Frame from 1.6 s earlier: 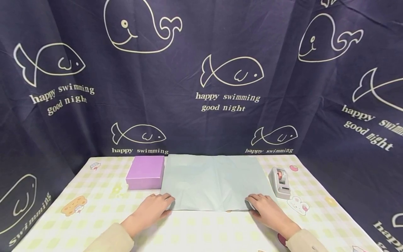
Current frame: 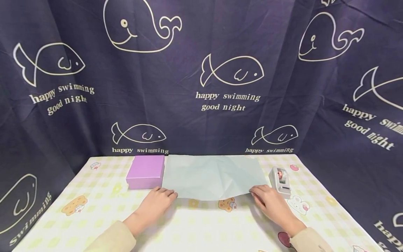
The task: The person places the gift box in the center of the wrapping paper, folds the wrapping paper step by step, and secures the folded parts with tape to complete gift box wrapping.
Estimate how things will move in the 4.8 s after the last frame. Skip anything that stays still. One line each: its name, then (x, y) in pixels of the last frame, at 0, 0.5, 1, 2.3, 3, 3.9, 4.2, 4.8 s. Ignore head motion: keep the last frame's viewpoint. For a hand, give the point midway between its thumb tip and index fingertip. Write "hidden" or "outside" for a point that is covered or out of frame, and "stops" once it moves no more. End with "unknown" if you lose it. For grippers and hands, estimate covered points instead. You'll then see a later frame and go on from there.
light blue wrapping paper: (213, 178) (214, 183) (216, 197) (220, 208) stops
left hand: (176, 198) (174, 199) (174, 224) (178, 241) (168, 197) (137, 174) (135, 176) (135, 179)
right hand: (255, 194) (261, 202) (265, 223) (258, 221) (227, 190) (184, 180) (174, 179) (166, 180)

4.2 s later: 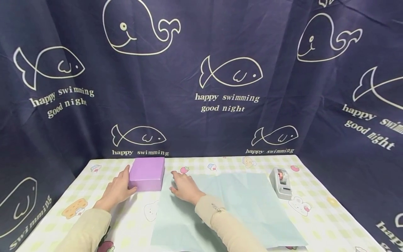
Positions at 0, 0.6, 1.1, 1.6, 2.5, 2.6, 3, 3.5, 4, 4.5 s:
purple gift box: (147, 174) (146, 174) (147, 174) (145, 171) (167, 168) (172, 168) (195, 177) (215, 187) (223, 195) (224, 197)
left hand: (135, 178) (135, 181) (135, 181) (133, 178) (157, 174) (162, 175) (182, 184) (201, 194) (208, 203) (210, 207)
right hand: (174, 181) (166, 182) (164, 181) (163, 177) (187, 172) (192, 173) (215, 182) (236, 192) (243, 200) (245, 205)

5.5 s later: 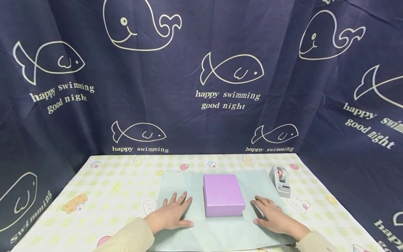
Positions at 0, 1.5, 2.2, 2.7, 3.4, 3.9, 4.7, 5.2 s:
light blue wrapping paper: (222, 208) (195, 204) (196, 203) (196, 203) (196, 203) (193, 203) (189, 203) (189, 203)
purple gift box: (224, 195) (195, 190) (189, 189) stops
left hand: (196, 213) (168, 205) (177, 183) (186, 181) unknown
right hand: (256, 212) (231, 207) (251, 188) (261, 193) (254, 195) unknown

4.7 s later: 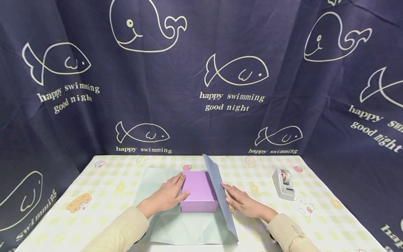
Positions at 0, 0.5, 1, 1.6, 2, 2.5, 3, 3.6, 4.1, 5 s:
right hand: (229, 192) (223, 189) (218, 186) (213, 186) (210, 185) (210, 181) (210, 181) (212, 183) (221, 197) (224, 218)

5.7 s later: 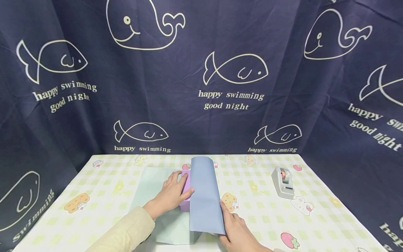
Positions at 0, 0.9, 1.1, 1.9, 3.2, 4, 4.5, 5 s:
left hand: (194, 182) (193, 183) (193, 183) (192, 182) (168, 181) (137, 192) (149, 195) (161, 196)
right hand: (224, 219) (224, 222) (222, 217) (215, 187) (205, 187) unknown

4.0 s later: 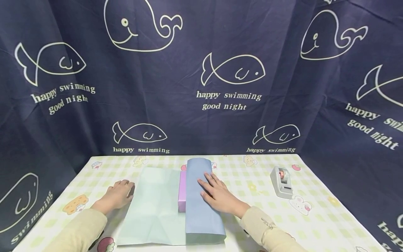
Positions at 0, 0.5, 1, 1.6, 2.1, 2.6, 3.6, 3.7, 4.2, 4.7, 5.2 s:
light blue wrapping paper: (185, 204) (184, 203) (188, 203) (192, 202) (192, 202) (195, 201) (198, 201) stops
left hand: (136, 193) (147, 196) (159, 196) (174, 188) (181, 187) (189, 186) (199, 185) unknown

